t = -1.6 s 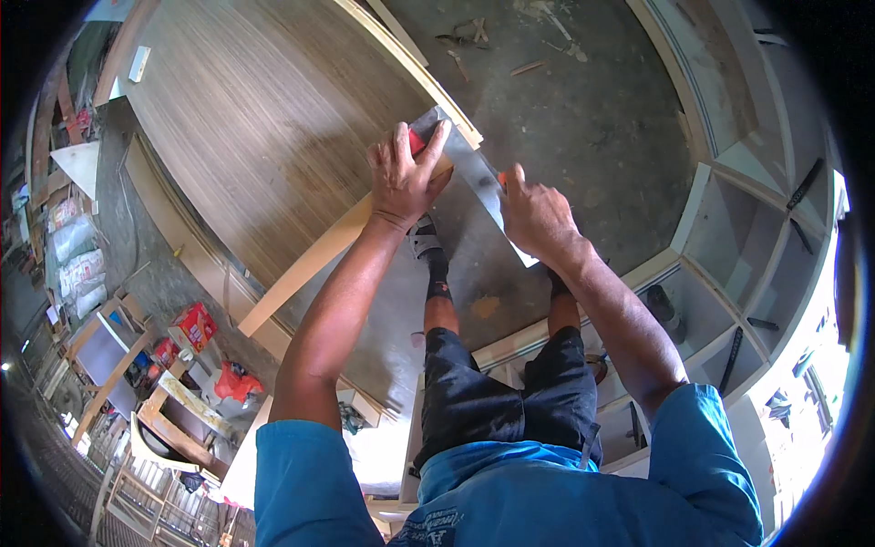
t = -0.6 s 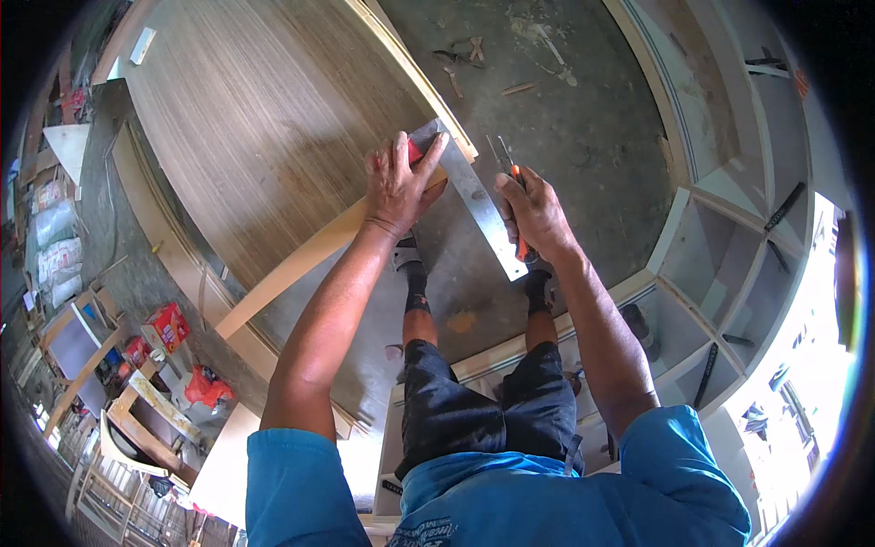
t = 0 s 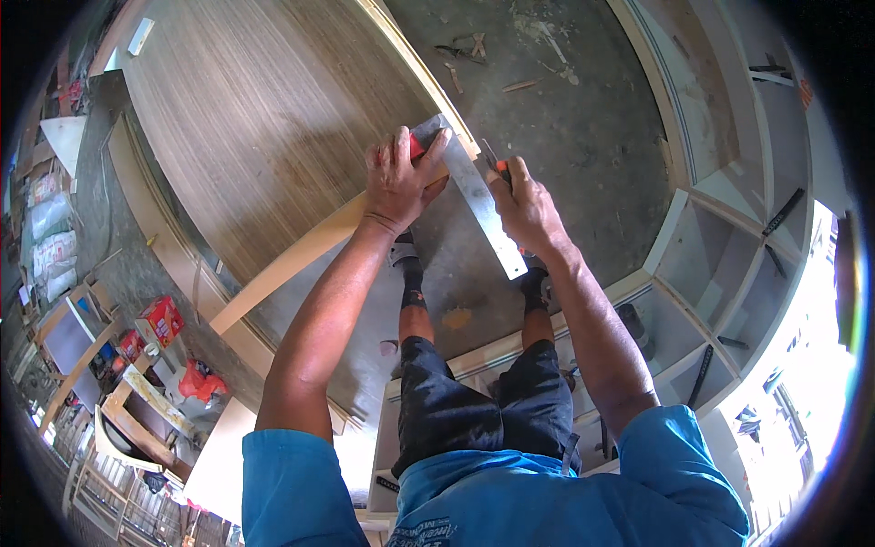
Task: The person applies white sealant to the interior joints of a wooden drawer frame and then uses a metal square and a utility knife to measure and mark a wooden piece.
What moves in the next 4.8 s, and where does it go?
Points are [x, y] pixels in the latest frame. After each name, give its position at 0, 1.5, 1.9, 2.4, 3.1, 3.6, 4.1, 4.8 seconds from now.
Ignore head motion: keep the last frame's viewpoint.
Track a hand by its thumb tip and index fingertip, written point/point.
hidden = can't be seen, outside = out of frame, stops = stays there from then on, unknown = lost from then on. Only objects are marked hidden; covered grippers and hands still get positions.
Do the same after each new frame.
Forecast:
metal try square with red handle: [469, 182] [468, 179] [469, 181] [467, 180] [467, 179] [469, 180] [447, 190] [437, 358]
orange and black utility knife: [505, 175] [485, 171] [523, 217] [488, 160] [481, 160] [522, 239] [522, 157] [509, 132]
left hand: [442, 177]/[447, 131] [444, 176]/[450, 132] [440, 177]/[448, 132] [444, 176]/[449, 131] [443, 177]/[449, 132] [438, 178]/[449, 134] [439, 168]/[403, 141] [454, 293]/[430, 313]
right hand: [494, 180]/[502, 179] [481, 178]/[496, 171] [514, 221]/[523, 211] [481, 171]/[495, 166] [479, 173]/[494, 164] [514, 224]/[521, 208] [515, 153]/[513, 162] [500, 139]/[499, 136]

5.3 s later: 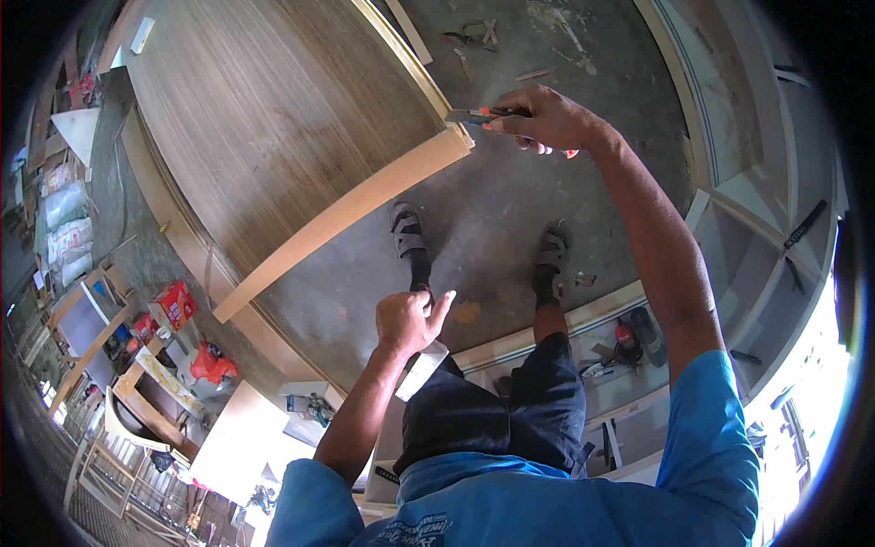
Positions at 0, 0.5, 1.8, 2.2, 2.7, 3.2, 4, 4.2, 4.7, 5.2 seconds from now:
metal try square with red handle: [428, 361] [422, 363] [349, 425] [357, 415] [359, 414] [363, 271] hidden hidden hidden hidden
orange and black utility knife: [506, 119] [507, 124] [480, 141] [702, 148] [759, 293] [776, 281] hidden hidden hidden hidden
left hand: [453, 295]/[427, 314] [446, 298]/[420, 316] [371, 327]/[355, 345] [324, 339]/[318, 354] [240, 373]/[266, 377] [160, 336]/[217, 307] unknown
right hand: [493, 127]/[496, 121] [496, 134]/[497, 130] [467, 148]/[477, 146] [670, 131]/[681, 152] [753, 286]/[755, 288] [763, 278]/[765, 287] unknown

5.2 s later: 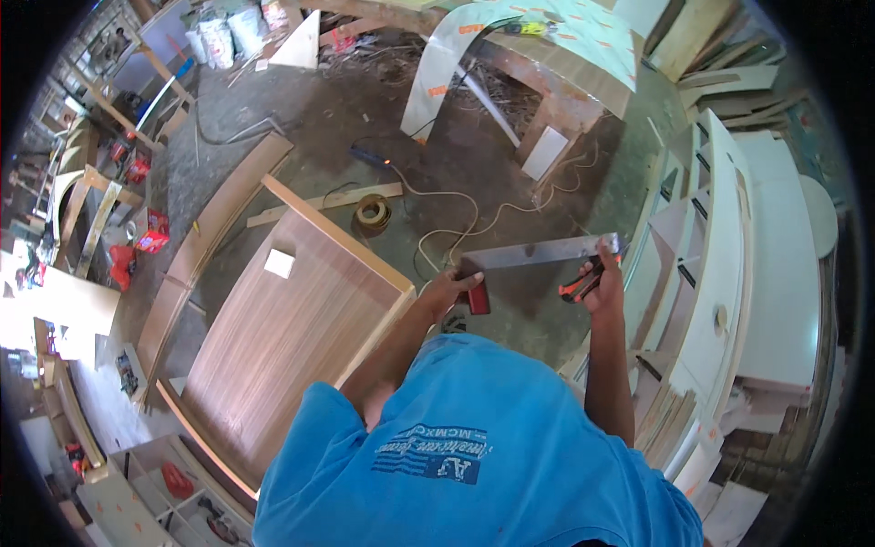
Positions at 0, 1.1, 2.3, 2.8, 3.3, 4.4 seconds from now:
metal try square with red handle: [517, 256] [384, 222] [374, 251] [402, 278] stops
orange and black utility knife: [588, 275] [425, 157] [331, 260] [373, 300] stops
left hand: [478, 275]/[478, 272] [416, 228]/[414, 232] [387, 243]/[393, 241] [409, 270]/[409, 264] [413, 268]/[412, 264] [410, 274]/[408, 278]
right hand: [603, 242]/[598, 248] [420, 174]/[419, 175] [345, 254]/[347, 259] [382, 297]/[376, 303] [388, 293]/[381, 299] [388, 294]/[382, 297]

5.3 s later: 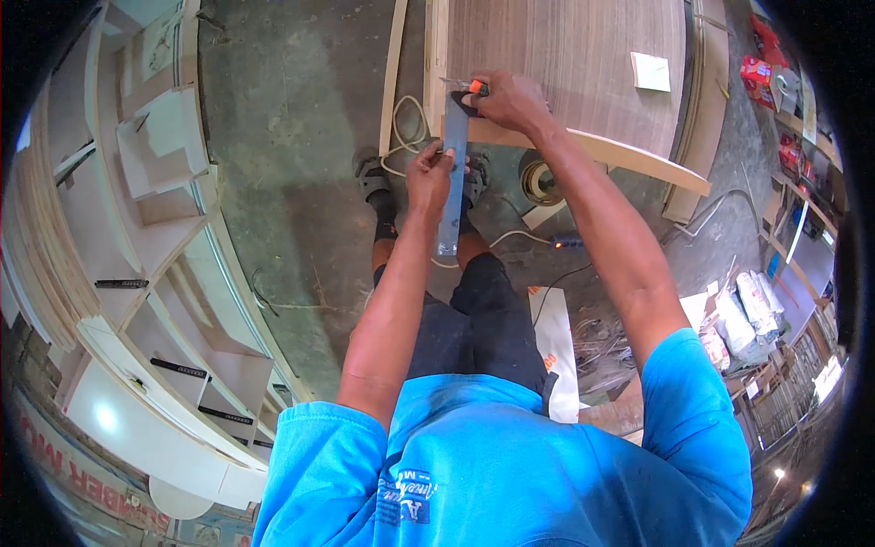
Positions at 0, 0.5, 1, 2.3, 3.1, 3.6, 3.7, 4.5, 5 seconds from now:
metal try square with red handle: [455, 144] [454, 147] [452, 147] [452, 143] [454, 144] [454, 149] [455, 149] [463, 126] [468, 124]
orange and black utility knife: [480, 88] [479, 90] [480, 86] [469, 174] [472, 176] [498, 193] [496, 195] [456, 152] [455, 143]
left hand: [453, 151]/[454, 143] [446, 107]/[431, 77] [452, 96]/[446, 62] [496, 125]/[517, 93] [494, 129]/[517, 104] [496, 128]/[513, 101] stops
right hand: [470, 100]/[470, 84] [464, 98]/[474, 88] [464, 99]/[491, 82] [448, 166]/[466, 169] [447, 168]/[468, 168] [478, 185]/[497, 181] [478, 191]/[488, 188] [445, 161]/[462, 159] [444, 155]/[463, 153]

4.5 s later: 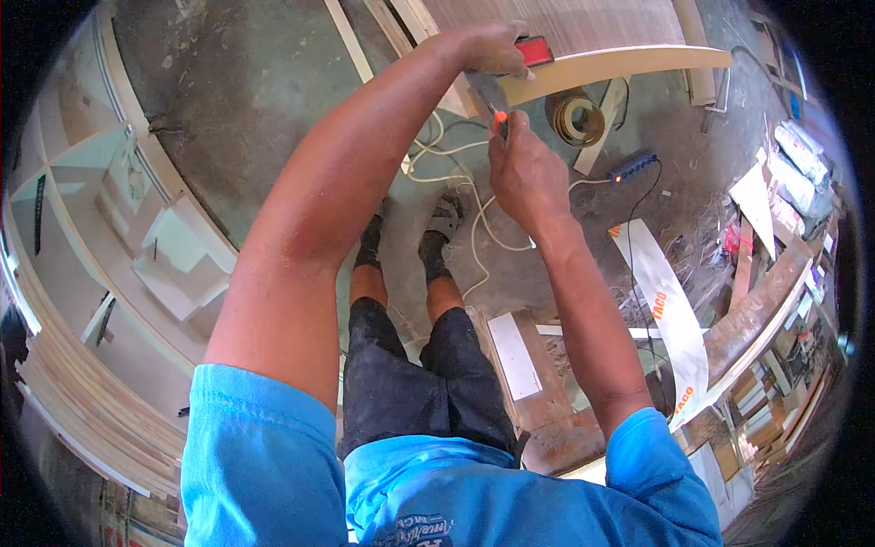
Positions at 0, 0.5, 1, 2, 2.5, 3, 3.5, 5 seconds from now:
metal try square with red handle: [488, 96] [490, 91] [490, 92] [499, 119] [489, 86] [489, 91] [504, 125] [495, 99]
orange and black utility knife: [502, 124] [496, 116] [494, 120] [523, 187] [495, 113] [494, 118] [521, 207] [503, 137]
right hand: [496, 140]/[512, 131] [491, 134]/[509, 122] [503, 147]/[509, 129] [519, 194]/[532, 183] [493, 133]/[511, 116] [496, 139]/[511, 125] [517, 206]/[527, 191] [515, 160]/[519, 145]

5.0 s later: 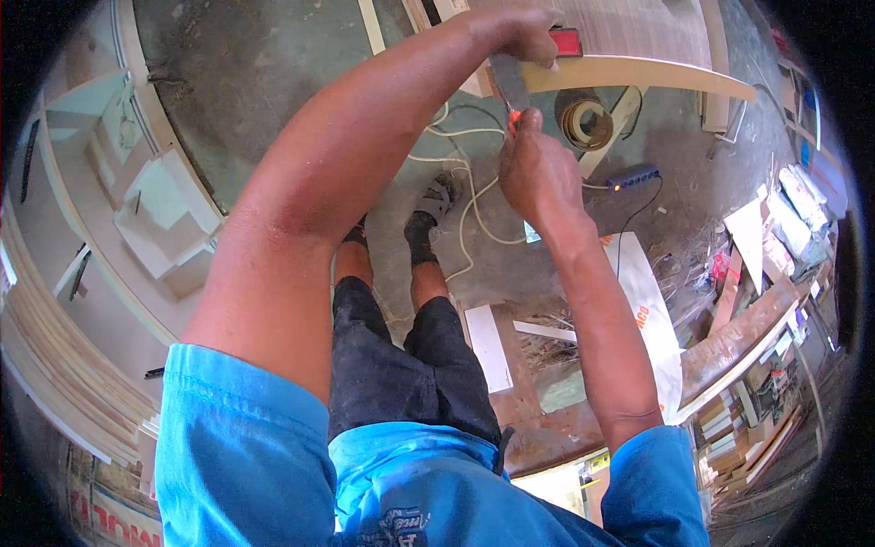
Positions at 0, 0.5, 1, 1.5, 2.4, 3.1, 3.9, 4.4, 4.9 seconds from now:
metal try square with red handle: [510, 85] [526, 91] [200, 275] [254, 345] [253, 347] [667, 315] outside outside hidden
orange and black utility knife: [514, 122] [566, 217] [496, 134] [485, 120] [623, 344] [550, 368] [687, 333] [777, 280] [746, 181]
left hand: [554, 69]/[554, 35] [558, 41]/[559, 5] [183, 207]/[179, 179] [232, 283]/[227, 272] [187, 260]/[182, 253] [627, 179]/[603, 182] outside outside [738, 60]/[718, 43]
right hand: [524, 147]/[530, 133] [540, 212]/[559, 210] [490, 92]/[489, 107] [486, 92]/[487, 100] [634, 322]/[630, 334] [556, 361]/[552, 358] [692, 326]/[681, 328] [786, 276]/[773, 266] [750, 171]/[741, 172]

